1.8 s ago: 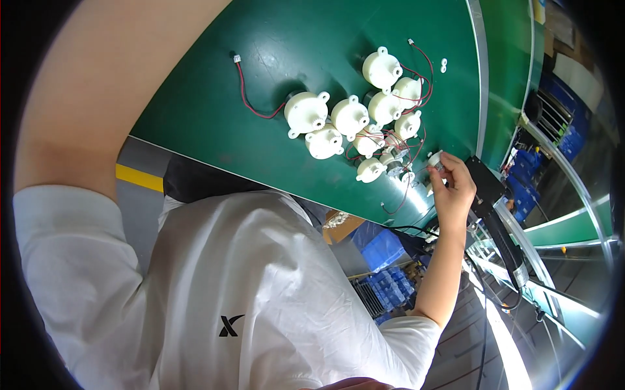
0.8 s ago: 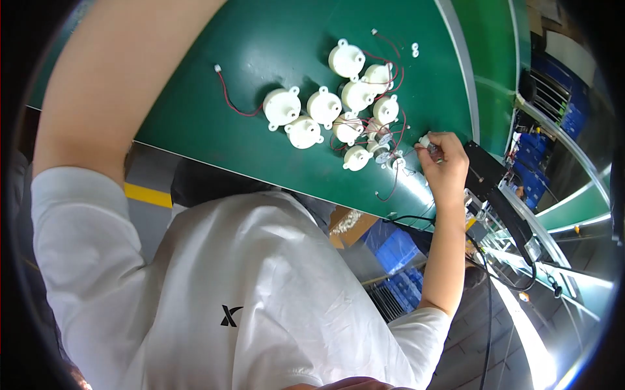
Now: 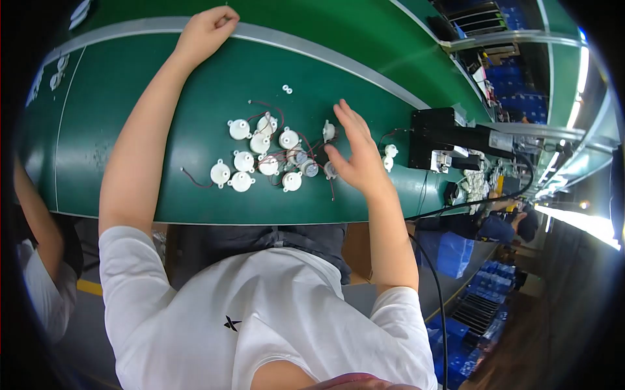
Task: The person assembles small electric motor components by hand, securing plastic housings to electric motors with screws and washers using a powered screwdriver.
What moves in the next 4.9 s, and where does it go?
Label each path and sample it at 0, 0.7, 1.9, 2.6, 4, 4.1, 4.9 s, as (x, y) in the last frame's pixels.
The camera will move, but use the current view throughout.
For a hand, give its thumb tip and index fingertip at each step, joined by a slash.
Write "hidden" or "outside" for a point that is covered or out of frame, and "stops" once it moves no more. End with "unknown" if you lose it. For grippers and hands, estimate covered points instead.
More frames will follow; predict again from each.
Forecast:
small motor with white housing: (390, 151) (390, 156) (324, 91) (315, 83) (331, 99) (345, 109) (349, 119)
left hand: (234, 22)/(234, 21) (237, 22)/(236, 20) (240, 17)/(241, 18) (238, 19)/(241, 19) (245, 18)/(247, 17) (241, 17)/(243, 17) (288, 48)/(298, 36)
right hand: (342, 146)/(341, 110) (375, 162)/(388, 150) (326, 104)/(322, 80) (318, 91)/(314, 75) (333, 107)/(331, 95) (344, 117)/(342, 104) (354, 123)/(353, 113)

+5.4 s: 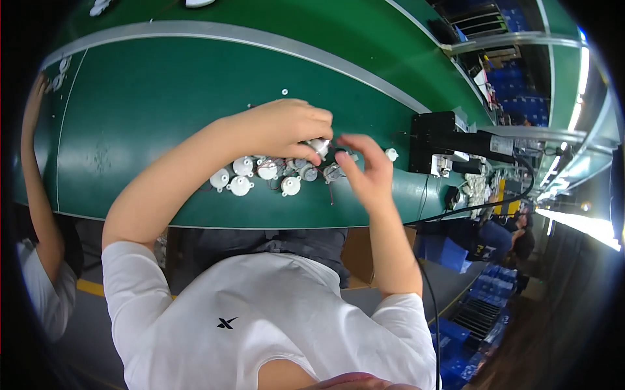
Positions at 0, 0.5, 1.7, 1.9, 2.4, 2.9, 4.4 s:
small motor with white housing: (318, 147) (309, 118) stops
small motor with white housing: (391, 154) (389, 155) (319, 84) (314, 90) (317, 83) (319, 81) (370, 131)
left hand: (312, 165)/(325, 142) (300, 112)/(309, 90) (287, 68)/(286, 58) (278, 47)/(278, 41) (282, 50)/(285, 48) (283, 50)/(285, 50) (272, 54)/(277, 51)
right hand: (340, 156)/(344, 141) (379, 155)/(394, 149) (315, 96)/(315, 68) (312, 98)/(313, 76) (315, 96)/(312, 74) (316, 91)/(312, 72) (361, 136)/(366, 120)

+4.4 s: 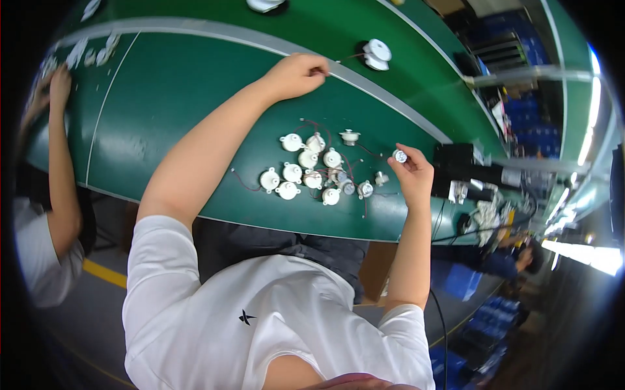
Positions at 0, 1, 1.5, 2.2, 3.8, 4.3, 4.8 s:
small motor with white housing: (399, 156) hidden hidden hidden hidden (384, 180) (384, 180)
left hand: (322, 77)/(325, 74) (255, 176)/(261, 134) (314, 168)/(325, 128) (344, 239)/(374, 203) (352, 224)/(379, 201) (362, 223)/(387, 203) (323, 202)/(320, 147)
right hand: (391, 160)/(396, 146) (375, 157)/(388, 141) (347, 288)/(349, 285) (374, 207)/(380, 208) (377, 216)/(380, 215) (337, 249)/(338, 247) (358, 244)/(364, 242)

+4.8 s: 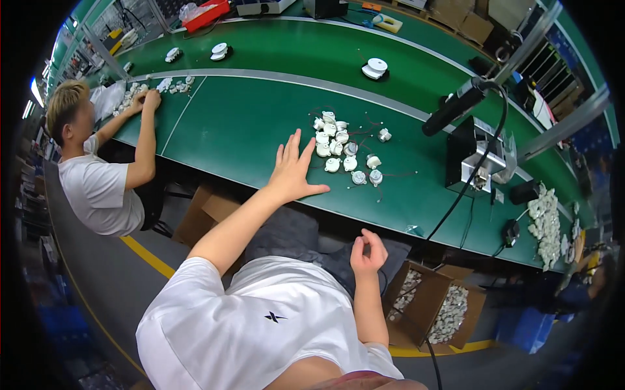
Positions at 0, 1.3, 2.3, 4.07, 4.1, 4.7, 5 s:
black electric screwdriver: (454, 107) (474, 278) (496, 224) (476, 250) (487, 241) (521, 168) (515, 174)
small motor with white housing: (375, 177) (359, 185) (397, 192) (413, 200) stops
left hand: (326, 190)/(313, 138) (390, 202)/(397, 195) (356, 274)/(408, 241) (398, 199)/(409, 194) (398, 201)/(409, 198) (409, 211)/(418, 206) (413, 213)/(422, 201)
right hand: (361, 236)/(365, 231) (464, 285)/(499, 267) (485, 221)/(498, 211) (437, 232)/(454, 224) (452, 231)/(468, 225) (518, 163)/(527, 163) (511, 170)/(520, 171)

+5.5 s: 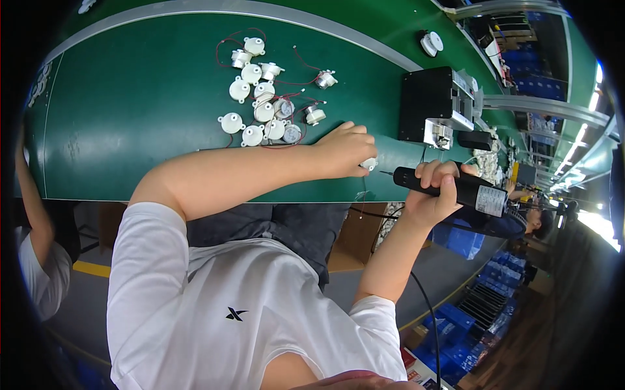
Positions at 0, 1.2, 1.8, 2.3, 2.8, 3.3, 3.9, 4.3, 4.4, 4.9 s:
black electric screwdriver: (454, 188) (444, 181) (496, 177) (484, 160) (438, 166) (417, 152) (408, 146) (486, 176) (491, 166) (494, 158)
small motor with white housing: (314, 115) (314, 115) (314, 115) (322, 131) (329, 145) (329, 146) (332, 149) stops
small motor with white housing: (291, 134) (291, 134) (291, 134) hidden hidden hidden hidden hidden hidden (311, 156)
left hand: (361, 175)/(369, 160) (366, 174)/(371, 159) (358, 156)/(368, 142) (310, 121)/(322, 112) (322, 155)/(325, 141) (324, 157)/(325, 143) (327, 157)/(326, 145) (328, 161)/(332, 156) (327, 160)/(333, 155) (304, 157)/(316, 135)
right hand: (446, 178)/(468, 164) (432, 169)/(452, 157) (496, 161)/(505, 161) (479, 144)/(484, 148) (416, 150)/(432, 139) (391, 133)/(408, 130) (376, 132)/(399, 119) (486, 159)/(497, 159) (491, 149)/(500, 150) (495, 140)/(504, 144)

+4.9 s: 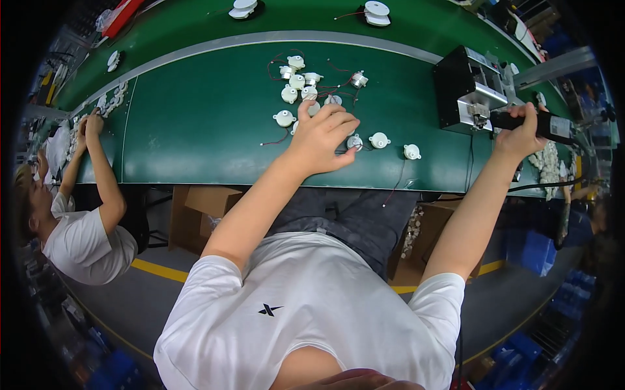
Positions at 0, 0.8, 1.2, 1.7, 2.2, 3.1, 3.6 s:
black electric screwdriver: (532, 124) (519, 142) (466, 146) (433, 126) (431, 129) stops
left hand: (350, 147)/(356, 125) (351, 154)/(352, 149) (348, 155)/(357, 143) (359, 163)/(362, 141) (361, 162)/(361, 145) (357, 149)/(362, 144) (363, 157)/(364, 145)
right hand: (527, 104)/(537, 106) (511, 125)/(521, 122) (438, 135)/(457, 114) (400, 116)/(419, 98) (405, 117)/(423, 103) (411, 117)/(429, 95) (416, 120)/(431, 98)

